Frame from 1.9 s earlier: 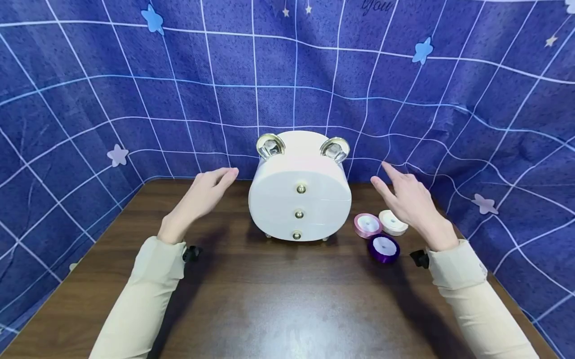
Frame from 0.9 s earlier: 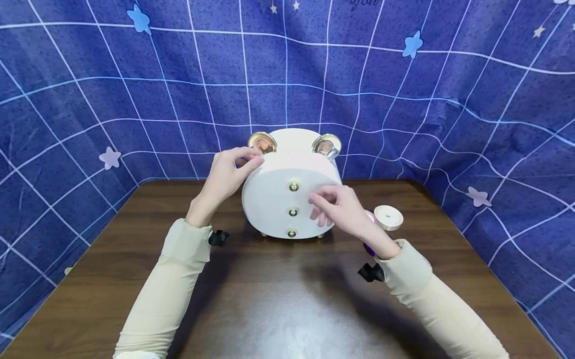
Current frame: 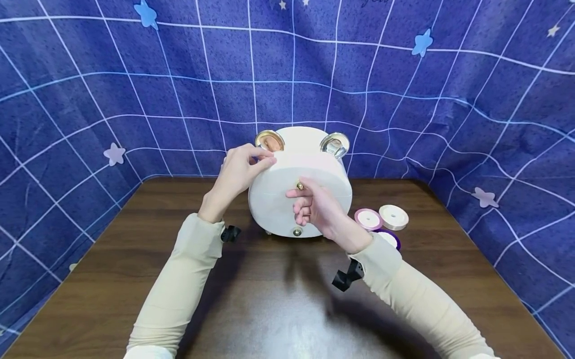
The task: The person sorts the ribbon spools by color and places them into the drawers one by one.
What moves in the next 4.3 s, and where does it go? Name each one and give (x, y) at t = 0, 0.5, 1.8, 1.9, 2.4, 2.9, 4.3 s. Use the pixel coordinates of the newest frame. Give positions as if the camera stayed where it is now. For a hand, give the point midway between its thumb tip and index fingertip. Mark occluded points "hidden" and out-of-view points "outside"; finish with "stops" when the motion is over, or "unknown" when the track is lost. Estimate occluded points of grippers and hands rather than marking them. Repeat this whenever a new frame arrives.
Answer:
white arched top drawer with gold knob: (300, 182) (300, 183) (301, 193) (301, 194) (301, 201) (302, 210) (305, 226)
right hand: (287, 187) (289, 190) (290, 201) (290, 202) (291, 210) (291, 218) (295, 237)

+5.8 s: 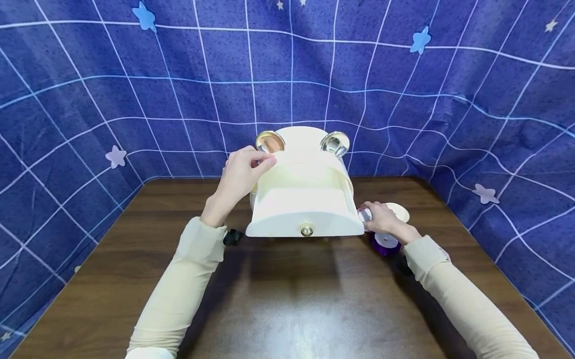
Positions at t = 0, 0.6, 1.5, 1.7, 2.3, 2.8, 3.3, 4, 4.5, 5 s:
pink ribbon spool: (367, 215) (367, 212) (369, 196) (370, 191) (365, 178) (339, 175) (319, 176) (310, 196) stops
right hand: (355, 218) (354, 211) (357, 193) (358, 188) (350, 175) (325, 175) (305, 178) (304, 174) (311, 237) (295, 236)

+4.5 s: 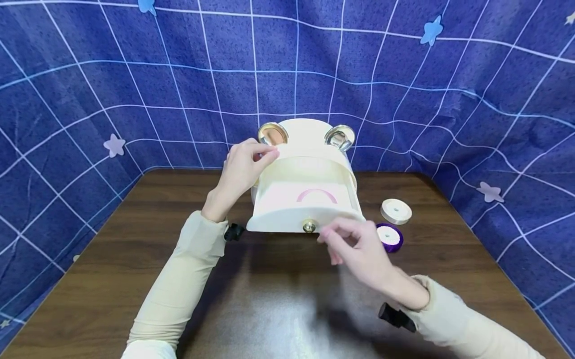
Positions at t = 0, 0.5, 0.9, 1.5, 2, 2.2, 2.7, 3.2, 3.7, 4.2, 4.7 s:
white arched top drawer with gold knob: (308, 221) (308, 221) (308, 219) (308, 215) (307, 210) (308, 208) (308, 201) (307, 194) (307, 187) (306, 183) (306, 180)
right hand: (315, 235) (298, 232) (298, 230) (298, 226) (298, 221) (299, 218) (298, 212) (297, 203) (297, 196) (297, 192) (297, 189)

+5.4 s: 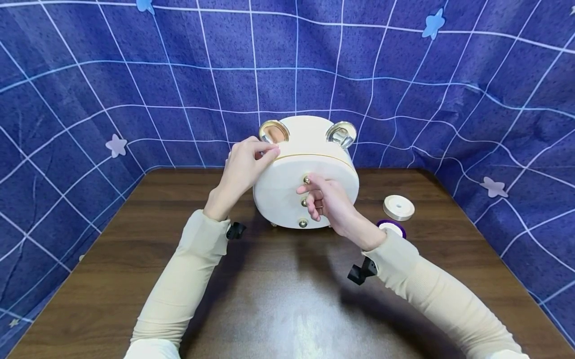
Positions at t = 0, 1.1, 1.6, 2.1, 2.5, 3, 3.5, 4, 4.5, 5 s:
white rectangular middle drawer with gold knob: (304, 202) (304, 202) (307, 204) (306, 206) (306, 208) (306, 211) (307, 215) (308, 218) (307, 222) (307, 227)
right hand: (297, 183) (295, 188) (294, 207) (294, 209) (295, 213) (295, 216) (296, 221) (297, 224) (296, 229) (296, 236)

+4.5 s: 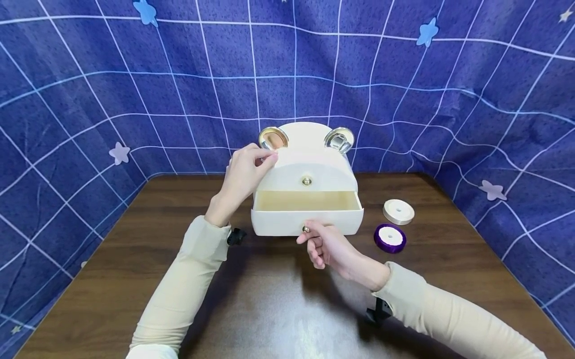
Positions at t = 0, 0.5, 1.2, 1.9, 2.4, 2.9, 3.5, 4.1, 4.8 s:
white rectangular middle drawer with gold knob: (306, 225) (306, 230) (308, 237) (308, 242) stops
cream ribbon spool: (399, 211) (399, 211) (399, 211) (399, 211) (399, 211) (394, 209) (394, 210) (390, 205) (383, 200)
right hand: (296, 232) (295, 239) (297, 246) (306, 256) (378, 190) (381, 206) (386, 210) (384, 204) (375, 198)

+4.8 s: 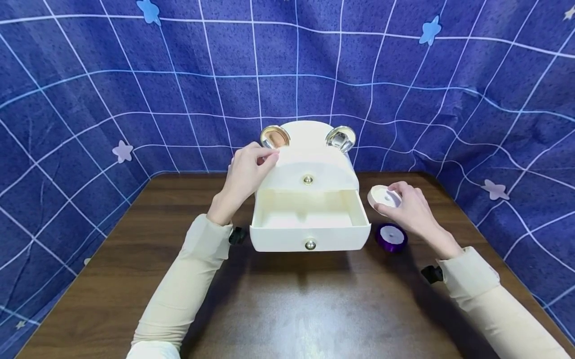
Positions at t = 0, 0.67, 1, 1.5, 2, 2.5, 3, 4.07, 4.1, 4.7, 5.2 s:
cream ribbon spool: (385, 198) (379, 195) (373, 195) (356, 197) (337, 199) (324, 202) (314, 205) (310, 219) stops
right hand: (377, 197) (370, 193) (364, 194) (347, 196) (328, 200) (315, 204) (305, 208) (297, 252) stops

